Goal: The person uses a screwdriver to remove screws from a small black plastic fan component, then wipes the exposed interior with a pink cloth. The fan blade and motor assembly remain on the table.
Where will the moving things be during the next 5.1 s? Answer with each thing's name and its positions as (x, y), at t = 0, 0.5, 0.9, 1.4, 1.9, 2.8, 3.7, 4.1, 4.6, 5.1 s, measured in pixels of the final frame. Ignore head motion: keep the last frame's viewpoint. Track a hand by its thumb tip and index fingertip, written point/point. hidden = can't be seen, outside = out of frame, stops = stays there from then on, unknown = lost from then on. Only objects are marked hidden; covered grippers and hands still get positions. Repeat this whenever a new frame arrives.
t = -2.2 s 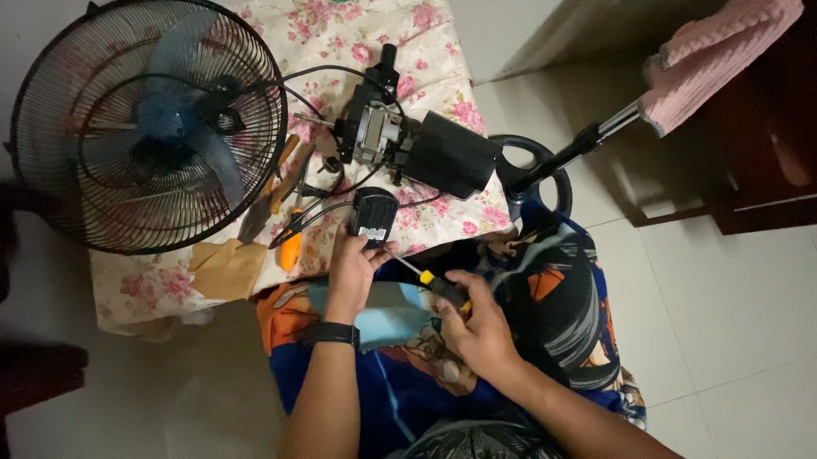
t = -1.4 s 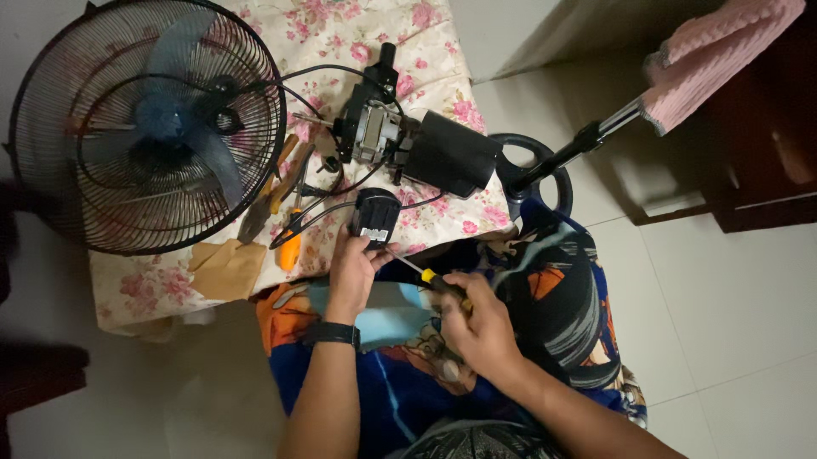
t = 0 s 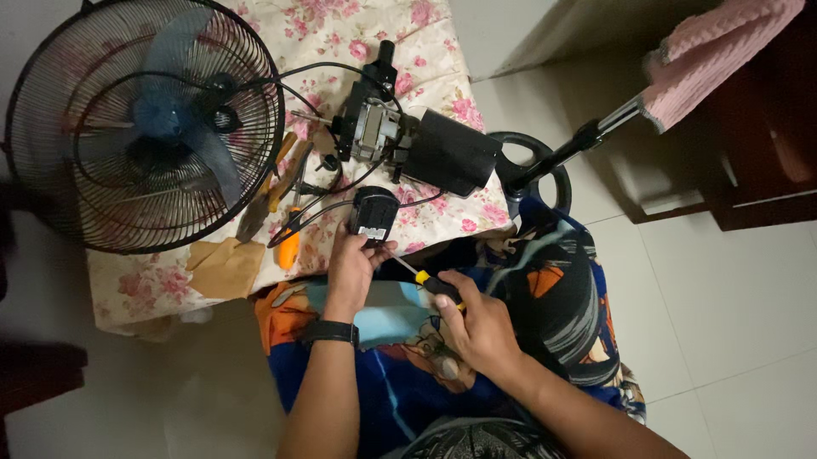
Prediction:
yellow and black screwdriver: (426, 280) (425, 279) (443, 275) (436, 273) (438, 281) (448, 264) (444, 262) (448, 258) (449, 261) (452, 285)
small black plastic switch box: (373, 215) (372, 214) (373, 215) (375, 213) (368, 211) (377, 227) (377, 227) (382, 231) (389, 238) (380, 232)
left hand: (363, 237)/(366, 216) (361, 237)/(363, 216) (348, 221)/(366, 217) (349, 218)/(379, 217) (340, 215)/(369, 217) (322, 227)/(335, 216) (349, 249)/(341, 225) (352, 238)/(354, 227) (370, 226)/(379, 230) (351, 213)/(383, 210)
right hand: (438, 302)/(445, 277) (438, 310)/(433, 280) (458, 300)/(459, 276) (452, 293)/(451, 276) (455, 298)/(453, 282) (463, 275)/(464, 264) (459, 274)/(459, 263) (461, 270)/(463, 258) (460, 281)/(462, 266) (471, 306)/(475, 288)

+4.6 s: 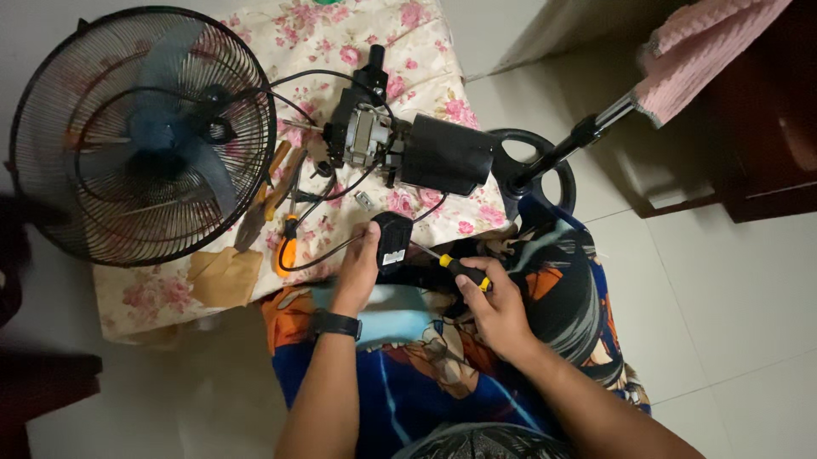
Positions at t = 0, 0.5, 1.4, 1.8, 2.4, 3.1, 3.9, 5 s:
yellow and black screwdriver: (449, 263) (452, 286) (417, 293) (416, 296) (413, 295) (395, 291) (411, 276) (407, 284)
left hand: (371, 229)/(380, 232) (352, 216)/(384, 212) (359, 216)/(384, 218) (354, 214)/(380, 215) (357, 215)/(378, 217) (369, 223)/(393, 219) (353, 210)/(387, 213) (349, 208)/(383, 209)
right hand: (461, 282)/(463, 267) (471, 307)/(475, 289) (427, 323)/(428, 301) (425, 329)/(424, 303) (422, 329)/(420, 298) (399, 329)/(397, 310) (416, 303)/(441, 263) (413, 312)/(431, 270)

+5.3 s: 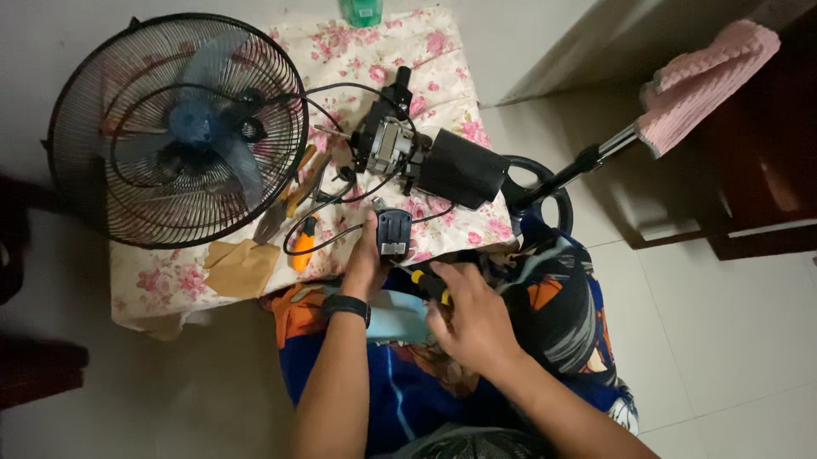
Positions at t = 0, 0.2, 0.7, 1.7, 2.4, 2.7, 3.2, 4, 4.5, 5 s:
left hand: (365, 213)/(397, 216) (367, 214)/(398, 219) (364, 213)/(398, 222) (357, 212)/(392, 220) (354, 217)/(388, 222) (351, 215)/(388, 220) (352, 215)/(388, 220) (376, 263)/(355, 220) (388, 259)/(366, 220) (396, 252)/(368, 219)
right hand: (430, 307)/(441, 268) (433, 286)/(442, 267) (443, 303)/(450, 267) (442, 306)/(445, 274) (444, 317)/(443, 277) (443, 314)/(443, 273) (436, 303)/(445, 278) (452, 287)/(454, 270) (445, 292)/(446, 266) (433, 289)/(441, 261)

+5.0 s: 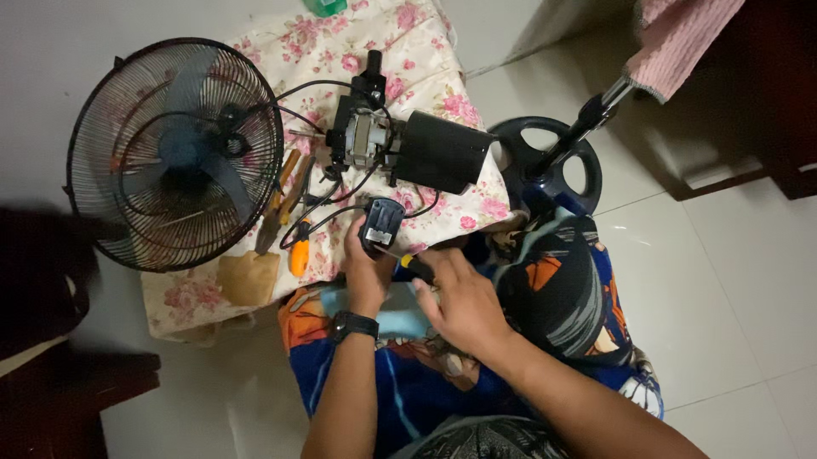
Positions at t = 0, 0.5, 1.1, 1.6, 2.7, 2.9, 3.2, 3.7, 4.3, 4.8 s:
yellow and black screwdriver: (408, 261) (407, 261) (416, 253) (416, 253) (387, 232) (402, 237) (433, 231) (437, 233) (438, 230) (445, 220)
left hand: (396, 247)/(363, 218) (394, 249)/(363, 216) (394, 249)/(367, 216) (396, 248)/(364, 215) (404, 242)/(357, 219) (401, 241)/(354, 214) (398, 245)/(352, 217) (367, 251)/(357, 222) (341, 254)/(334, 233) (396, 247)/(359, 215)
right hand: (419, 287)/(424, 256) (420, 279)/(422, 258) (438, 265)/(441, 245) (441, 267)/(443, 248) (411, 238)/(412, 218) (426, 244)/(430, 224) (460, 235)/(461, 221) (464, 237)/(465, 222) (463, 231)/(465, 218) (471, 228)/(477, 213)

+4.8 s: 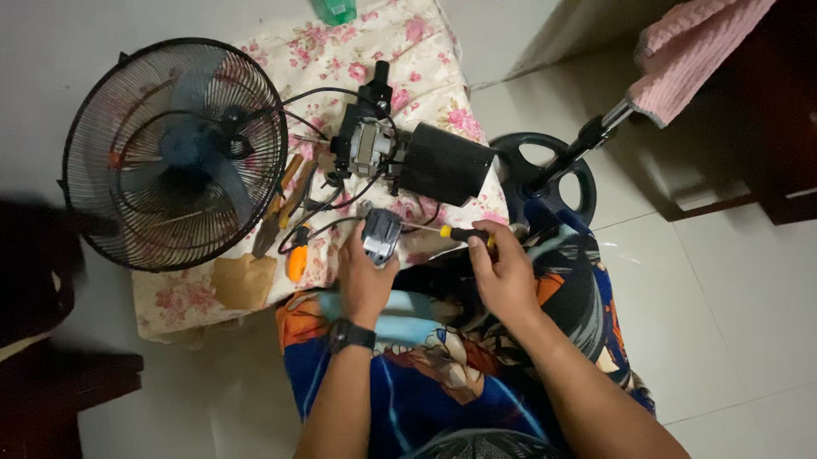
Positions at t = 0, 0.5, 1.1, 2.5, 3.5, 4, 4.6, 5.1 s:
yellow and black screwdriver: (448, 232) (446, 232) (435, 248) (412, 241) (416, 220) (424, 234) (439, 231) (439, 229)
left hand: (395, 255)/(360, 221) (385, 254)/(352, 225) (389, 254)/(360, 223) (394, 253)/(362, 219) (409, 246)/(365, 218) (402, 246)/(361, 218) (387, 251)/(357, 219) (386, 249)/(355, 218)
right hand: (474, 241)/(479, 227) (471, 239)/(474, 226) (444, 260)/(465, 250) (420, 269)/(410, 257) (418, 213)/(429, 196) (433, 255)/(433, 220) (445, 233)/(452, 210) (443, 242)/(453, 210)

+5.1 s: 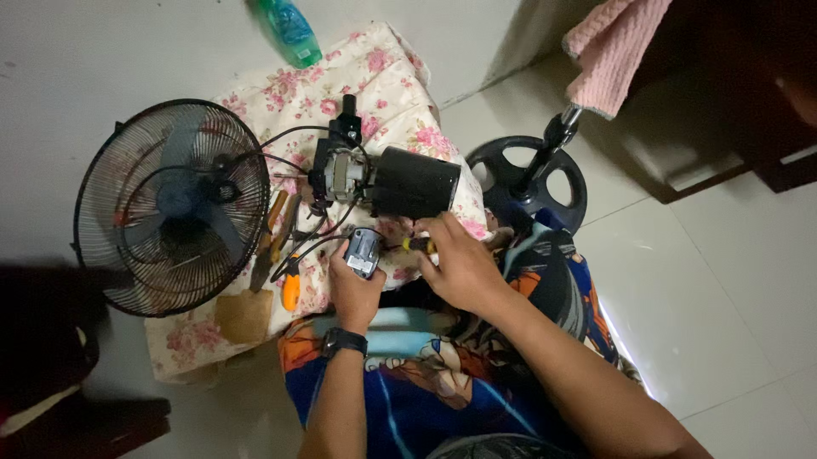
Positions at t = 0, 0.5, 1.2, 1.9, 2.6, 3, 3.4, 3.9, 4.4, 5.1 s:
left hand: (378, 270)/(345, 244) (365, 263)/(335, 237) stops
right hand: (414, 256)/(419, 224) (425, 257)/(430, 234) (413, 270)/(420, 241) (416, 268)/(428, 241) (423, 262)/(434, 240) (420, 263)/(434, 237) (419, 261)/(430, 237) (421, 258)/(426, 236) (413, 268)/(417, 239) (419, 268)/(413, 238)

